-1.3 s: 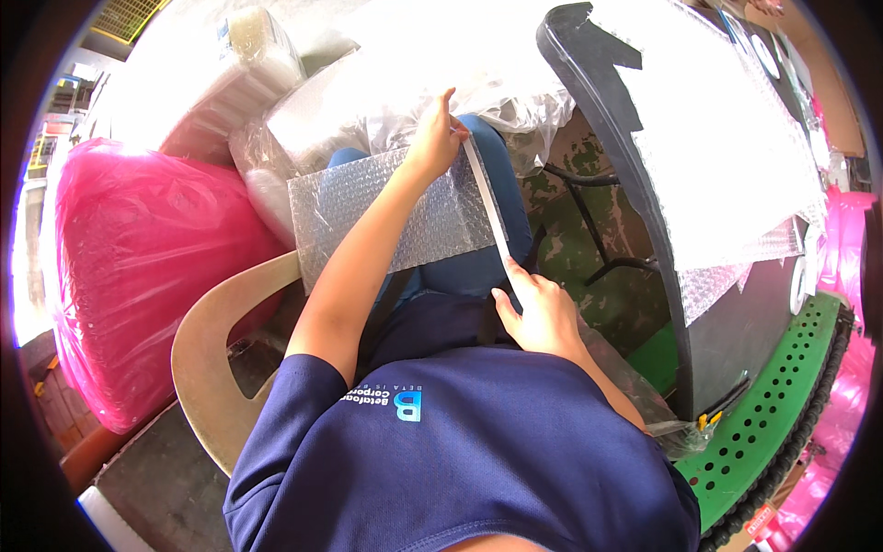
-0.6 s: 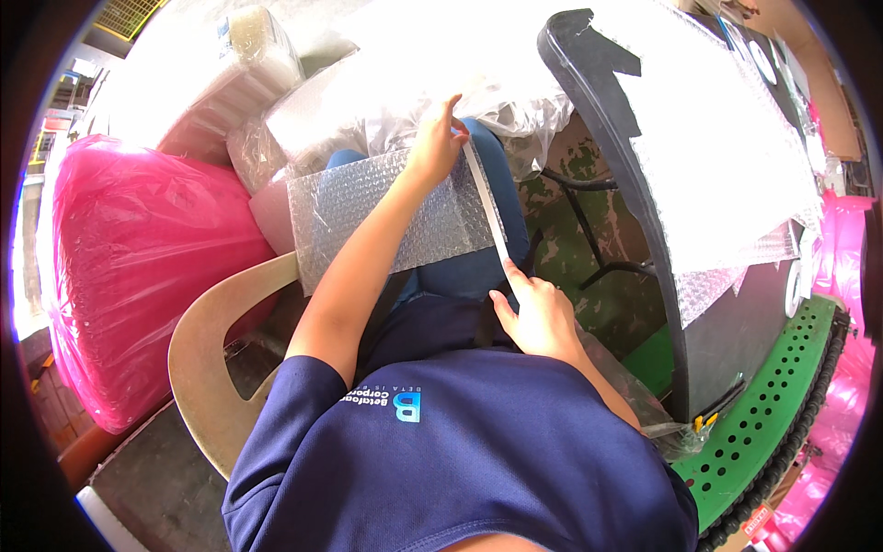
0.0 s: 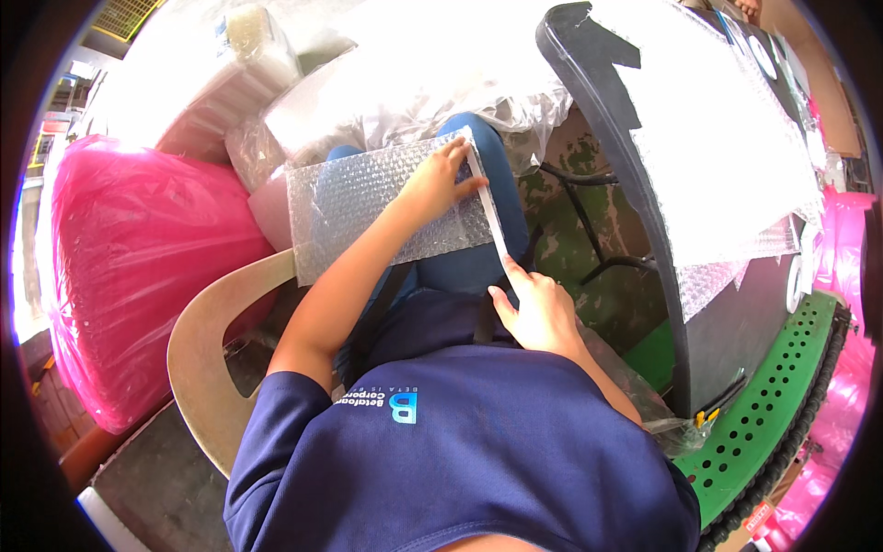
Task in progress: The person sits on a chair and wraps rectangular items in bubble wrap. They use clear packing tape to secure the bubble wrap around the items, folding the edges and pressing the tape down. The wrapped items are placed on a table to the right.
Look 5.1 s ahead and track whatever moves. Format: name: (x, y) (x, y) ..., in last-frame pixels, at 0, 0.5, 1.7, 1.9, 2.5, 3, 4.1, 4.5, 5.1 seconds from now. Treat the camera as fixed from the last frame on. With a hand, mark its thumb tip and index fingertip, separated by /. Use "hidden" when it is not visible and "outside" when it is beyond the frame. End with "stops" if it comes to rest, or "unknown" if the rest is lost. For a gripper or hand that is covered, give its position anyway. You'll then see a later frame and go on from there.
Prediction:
bubble wrap pouch: (386, 207) (386, 207) (388, 210) (389, 211) (387, 207) (374, 206) (359, 166) (334, 142) (403, 157)
white tape roll: hidden hidden (549, 277) (549, 268) (553, 245) (530, 262) (471, 265) stops
left hand: (483, 178)/(464, 143) (489, 194)/(464, 143) (488, 246)/(500, 231) (493, 243)/(498, 235) (490, 234)/(491, 231) (463, 266)/(484, 234) (357, 168)/(364, 154) (313, 177)/(315, 157) (452, 235)/(462, 207)
right hand: (494, 292)/(507, 260) (491, 293)/(507, 260) (539, 257)/(525, 246) (525, 252)/(526, 236) (507, 238)/(509, 240) (509, 247)/(523, 259) (410, 213)/(388, 218) (406, 226)/(377, 220) (362, 250)/(380, 187)

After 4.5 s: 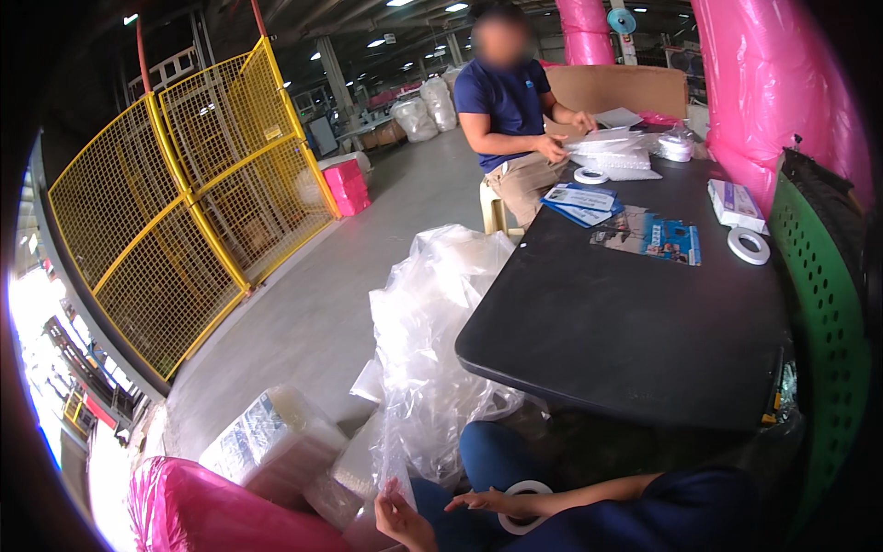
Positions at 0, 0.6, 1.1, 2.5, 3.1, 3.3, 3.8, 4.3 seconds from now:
bubble wrap pouch: (393, 469) (434, 463) (711, 212) (681, 266) stops
white tape roll: (526, 506) (526, 506) (532, 502) (544, 287) (545, 298) (537, 301) (537, 307) (550, 307)
large clear plastic bag of bubble wrap: (430, 338) (430, 338) (430, 338) (449, 329) (446, 325) (443, 321) (452, 315) (449, 326)
left hand: (389, 493)/(386, 482) (485, 490)/(479, 472) (526, 487)/(519, 466) (462, 395)/(457, 380) (447, 394)/(445, 401) (449, 359)/(452, 352) (422, 314)/(427, 308) (409, 327)/(408, 321)
right hand: (468, 505)/(449, 511) (441, 525)/(435, 488) (715, 234)/(714, 233) (553, 262)/(548, 258) (552, 269)/(549, 265) (548, 271)/(547, 270) (545, 272)/(545, 275) (553, 271)/(552, 270)

